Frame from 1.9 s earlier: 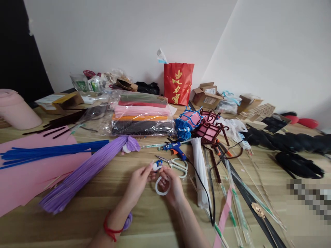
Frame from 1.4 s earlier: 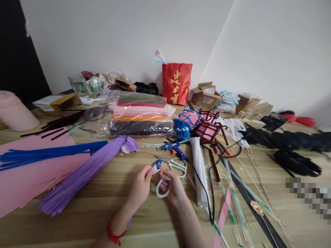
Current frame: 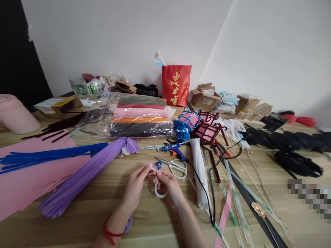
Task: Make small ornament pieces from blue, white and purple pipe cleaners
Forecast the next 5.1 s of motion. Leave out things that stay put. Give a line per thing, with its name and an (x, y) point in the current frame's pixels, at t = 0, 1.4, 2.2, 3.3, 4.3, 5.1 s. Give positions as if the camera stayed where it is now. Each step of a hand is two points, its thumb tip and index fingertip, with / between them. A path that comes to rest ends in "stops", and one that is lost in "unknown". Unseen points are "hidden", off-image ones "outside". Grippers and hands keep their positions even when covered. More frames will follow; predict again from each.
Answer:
white pipe cleaner coil: (157, 181) (159, 175) (156, 174) (156, 174) (164, 177) (153, 170)
left hand: (151, 166)/(154, 166) (155, 171)/(154, 176) (153, 169)/(154, 173) (150, 167)/(151, 164) (163, 180)/(162, 190) (145, 163)/(147, 161)
right hand: (158, 171)/(154, 175) (162, 169)/(161, 175) (159, 174)/(158, 181) (155, 176)/(154, 177) (172, 166)/(172, 163) (153, 175)/(153, 174)

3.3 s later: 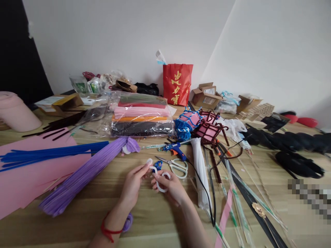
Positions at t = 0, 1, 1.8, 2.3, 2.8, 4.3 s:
white pipe cleaner coil: (157, 174) (165, 176) (154, 169) (157, 167) (160, 170) (156, 175)
left hand: (151, 166)/(152, 163) (164, 180)/(162, 189) (146, 163)/(147, 160) (151, 166)/(152, 168) (157, 171)/(156, 178) (149, 166)/(151, 170)
right hand: (156, 175)/(155, 176) (173, 166)/(173, 163) (154, 175)/(154, 174) (160, 172)/(160, 168) (166, 166)/(164, 167) (157, 171)/(154, 184)

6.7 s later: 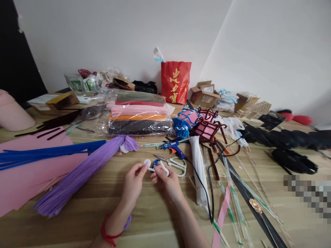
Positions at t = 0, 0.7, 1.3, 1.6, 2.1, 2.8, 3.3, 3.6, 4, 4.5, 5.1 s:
white pipe cleaner coil: (152, 167) (158, 171) (156, 169) (157, 168) (156, 167) (155, 167) (158, 173) (160, 175) (156, 170) (158, 173) (149, 176)
left hand: (151, 165)/(149, 168) (158, 173)/(153, 181) (155, 170)/(157, 175) (154, 171)/(157, 175) (153, 170)/(156, 170) (155, 167)/(156, 173) (155, 173)/(154, 179) (160, 176)/(157, 185) (154, 170)/(154, 177) (154, 174)/(153, 160) (149, 167)/(151, 166)
right hand: (158, 168)/(156, 169) (162, 166)/(160, 167) (159, 169)/(158, 169) (160, 168)/(158, 167) (160, 167)/(159, 166) (158, 169)/(157, 168) (163, 167)/(163, 171) (163, 166)/(161, 167) (156, 172)/(153, 170) (153, 173)/(153, 174) (150, 176)/(149, 179)

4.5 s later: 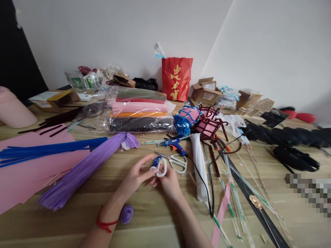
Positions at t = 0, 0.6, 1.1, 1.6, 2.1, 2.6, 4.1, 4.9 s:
white pipe cleaner coil: (159, 169) (150, 172) (152, 167) (167, 163) (158, 171) (154, 168) (156, 165) (158, 168)
left hand: (155, 170)/(154, 156) (150, 164)/(152, 163) (147, 160)/(146, 160) (156, 173)/(157, 177) (153, 166)/(157, 162) (153, 165)/(152, 170) (152, 164)/(151, 169) (154, 168)/(153, 175)
right hand: (154, 169)/(154, 171) (151, 172)/(150, 175) (157, 168)/(157, 173) (170, 161)/(170, 166) (159, 166)/(159, 163) (157, 168)/(155, 163) (161, 165)/(162, 166) (162, 166)/(160, 167)

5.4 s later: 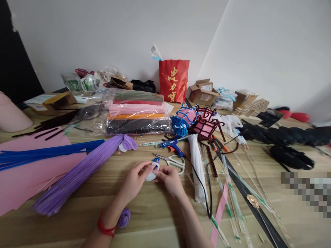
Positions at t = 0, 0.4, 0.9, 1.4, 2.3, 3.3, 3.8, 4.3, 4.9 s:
white pipe cleaner coil: (152, 174) (147, 182) (146, 177) (146, 176) (148, 171) (149, 173) (150, 175) (152, 179) (151, 178)
left hand: (151, 167)/(154, 164) (152, 170)/(155, 167) (145, 166)/(149, 166) (137, 161)/(140, 159) (147, 167)/(149, 173) (149, 170)/(150, 171) (150, 171)/(149, 175) (147, 163)/(154, 166) (149, 171)/(151, 176)
right hand: (154, 171)/(153, 172) (149, 176)/(150, 175) (149, 181)/(150, 174) (151, 180)/(148, 176) (153, 173)/(153, 169) (148, 178)/(149, 179) (150, 182)/(148, 183) (147, 182)/(150, 186) (148, 181)/(152, 185)

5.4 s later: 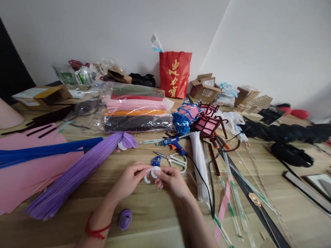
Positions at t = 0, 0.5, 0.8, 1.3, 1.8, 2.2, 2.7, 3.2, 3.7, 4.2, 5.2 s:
white pipe cleaner coil: (155, 173) (154, 174) (154, 173) (151, 169) (148, 164) (150, 166) (151, 166) (153, 170) (152, 176) (152, 174) (150, 178)
left hand: (150, 170)/(155, 170) (153, 171)/(155, 171) (151, 169)/(152, 172) (150, 168)/(152, 168) (147, 164)/(149, 166) (150, 164)/(150, 170) (151, 166)/(150, 169) (153, 170)/(152, 175) (153, 169)/(153, 174) (154, 169)/(153, 175) (152, 171)/(146, 181)
right hand: (157, 172)/(153, 176) (155, 174)/(155, 181) (158, 174)/(156, 178) (158, 170)/(154, 171) (149, 175)/(148, 177) (155, 171)/(154, 176) (153, 172)/(154, 172) (156, 172)/(155, 173) (154, 176)/(156, 177) (154, 175)/(155, 175) (151, 184)/(148, 186)

